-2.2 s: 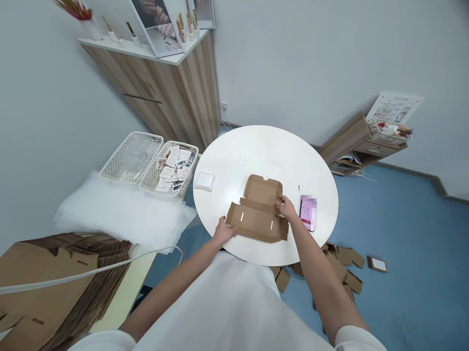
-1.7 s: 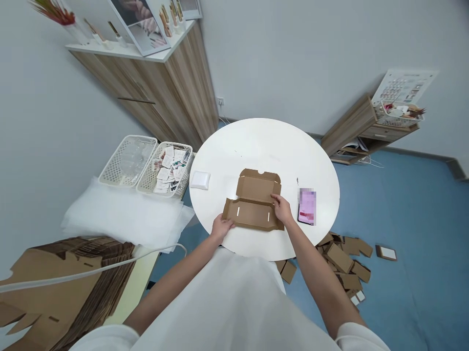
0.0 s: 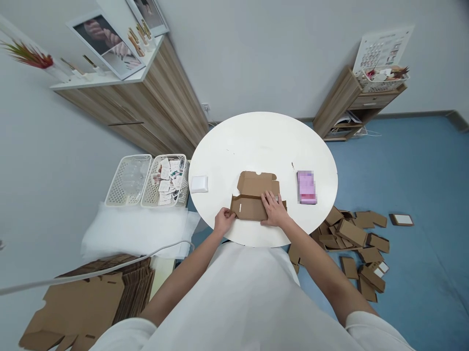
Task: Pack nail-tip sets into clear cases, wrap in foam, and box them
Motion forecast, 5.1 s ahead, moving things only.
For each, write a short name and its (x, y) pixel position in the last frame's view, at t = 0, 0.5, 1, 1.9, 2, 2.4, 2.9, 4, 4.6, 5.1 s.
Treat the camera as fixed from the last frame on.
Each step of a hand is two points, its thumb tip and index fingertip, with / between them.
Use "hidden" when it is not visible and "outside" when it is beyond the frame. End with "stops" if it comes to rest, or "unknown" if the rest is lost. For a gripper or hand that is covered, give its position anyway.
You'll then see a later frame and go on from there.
brown cardboard mailer box: (256, 199) (256, 197) (255, 197) (252, 194) (252, 195) (254, 197) (258, 196) (259, 193) (262, 191) (262, 190)
left hand: (235, 214)/(231, 213) (244, 217)/(241, 207) (239, 208)/(240, 210) (249, 226)/(247, 196) (251, 224)/(248, 195) (252, 224)/(248, 196) (255, 225)/(251, 195) (262, 222)/(249, 197) (250, 212)/(249, 208) (250, 210)/(246, 206)
right hand: (260, 223)/(261, 195) (259, 223)/(260, 195) (260, 227)/(258, 197) (262, 224)/(255, 196) (261, 224)/(256, 197) (279, 214)/(291, 203) (284, 212)/(283, 207) (277, 205)/(278, 203) stops

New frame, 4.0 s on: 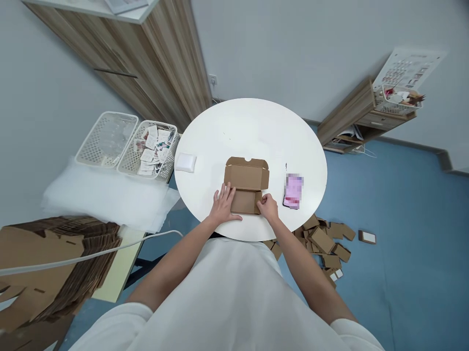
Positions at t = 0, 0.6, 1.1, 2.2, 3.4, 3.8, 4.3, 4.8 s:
brown cardboard mailer box: (245, 187) (250, 186) (249, 185) (248, 177) stops
white foam-wrapped case: (185, 163) (185, 163) (185, 163) (185, 163) (214, 177) (249, 189) stops
left hand: (242, 217)/(235, 189) (232, 203)/(232, 200) (232, 201)/(229, 197) (194, 179)/(185, 172) (208, 180)/(208, 170) (240, 193)/(241, 183) (239, 199)/(241, 187) (237, 205)/(243, 201)
right hand: (261, 203)/(263, 201) (262, 202)/(264, 199) (263, 200)/(266, 199) (226, 196)/(231, 186) (221, 184)/(225, 181) (255, 199)/(257, 193) (254, 200)/(252, 195) (251, 203)/(249, 198)

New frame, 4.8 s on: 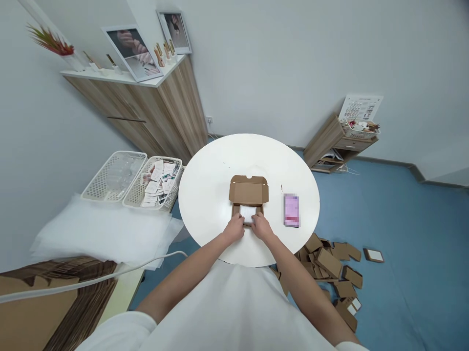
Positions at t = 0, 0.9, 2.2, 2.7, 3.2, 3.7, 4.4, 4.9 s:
brown cardboard mailer box: (248, 199) (248, 200) (245, 213) (245, 215) (246, 215) (252, 219) (247, 218) (248, 214)
left hand: (241, 229)/(246, 224) (229, 188)/(233, 194) (226, 198)/(233, 204) (230, 221)/(228, 212) (230, 223)/(233, 215) (240, 225)/(238, 216) (235, 219)/(232, 210) (234, 216)/(234, 205)
right hand: (254, 225)/(251, 220) (275, 191)/(269, 194) (270, 209)/(262, 208) (259, 225)/(262, 220) (260, 229)/(257, 223) (270, 219)/(266, 216) (266, 217)/(263, 215) (267, 213)/(263, 211)

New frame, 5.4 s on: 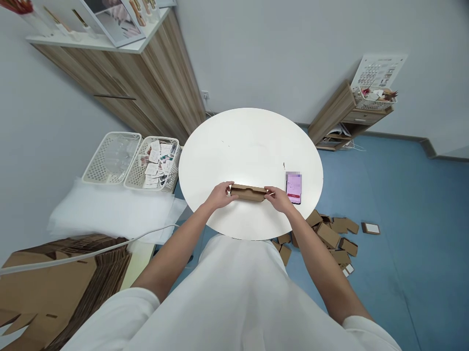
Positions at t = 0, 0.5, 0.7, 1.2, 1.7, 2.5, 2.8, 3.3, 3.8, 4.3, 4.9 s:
brown cardboard mailer box: (248, 193) (248, 195) (249, 196) (251, 192) (252, 204) (252, 211) (283, 220) (336, 240) stops
left hand: (236, 195)/(235, 184) (235, 190)/(233, 187) (234, 192)/(233, 187) (233, 197)/(234, 188) (238, 211)/(231, 199) (246, 209)/(243, 200) (298, 220)/(294, 208) (365, 248)/(362, 230) (314, 219)/(311, 203) (261, 216)/(256, 209) (237, 209)/(235, 202)
right hand: (265, 195)/(264, 189) (266, 194)/(265, 192) (265, 196)/(265, 193) (265, 198)/(266, 190) (257, 211)/(267, 204) (272, 219)/(275, 211) (319, 236)/(324, 230) (374, 265)/(393, 270) (332, 229)/(336, 218) (288, 201)/(290, 193) (268, 200)/(270, 192)

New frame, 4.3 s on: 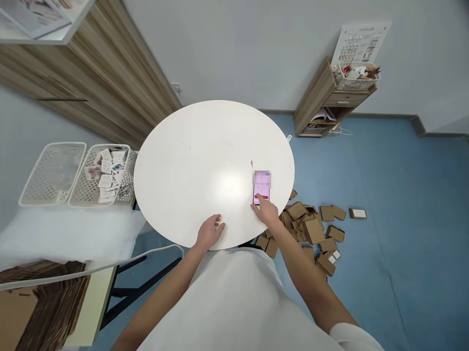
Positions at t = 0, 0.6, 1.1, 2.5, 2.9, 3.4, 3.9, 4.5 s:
card of pink nail tips: hidden hidden hidden (115, 179) (117, 180) (118, 179) (104, 180) (94, 189)
left hand: (223, 224)/(221, 216) (195, 220)/(196, 212) (148, 239)/(147, 232) (116, 189)/(117, 185) (122, 186)/(126, 183) (124, 184)/(124, 179) (100, 186)/(106, 186) (93, 196)/(98, 195)
right hand: (253, 205)/(257, 195) (230, 207)/(233, 197) (179, 222)/(173, 215) (119, 186)/(118, 182) (124, 176)/(121, 172) (126, 178)/(123, 171) (112, 177)/(111, 171) (99, 189)/(104, 188)

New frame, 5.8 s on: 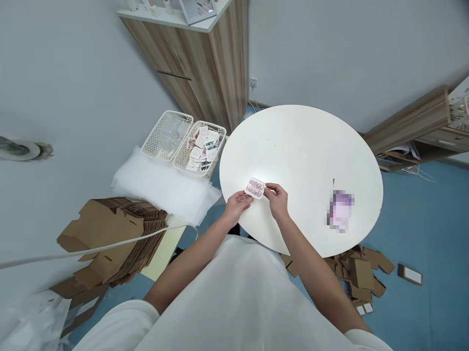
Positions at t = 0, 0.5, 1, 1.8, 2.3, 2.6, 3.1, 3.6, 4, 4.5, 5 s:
card of pink nail tips: (255, 188) (245, 172) (238, 168) (234, 165) (236, 157) stops
left hand: (252, 199)/(249, 193) (240, 179)/(241, 176) (233, 166)/(236, 163) (229, 173)/(233, 159) (230, 164)/(234, 153) (230, 163)/(233, 153) (230, 164)/(233, 152) (230, 164)/(233, 152) (229, 165)/(229, 149) (220, 194)/(222, 186) (205, 213)/(205, 204)
right hand: (266, 188)/(266, 185) (250, 182)/(256, 176) (247, 166)/(246, 167) (240, 175)/(243, 162) (239, 168)/(244, 156) (239, 167)/(243, 156) (240, 168)/(244, 156) (240, 168)/(244, 156) (238, 170)/(250, 155) (244, 195)/(246, 186) (229, 206)/(226, 201)

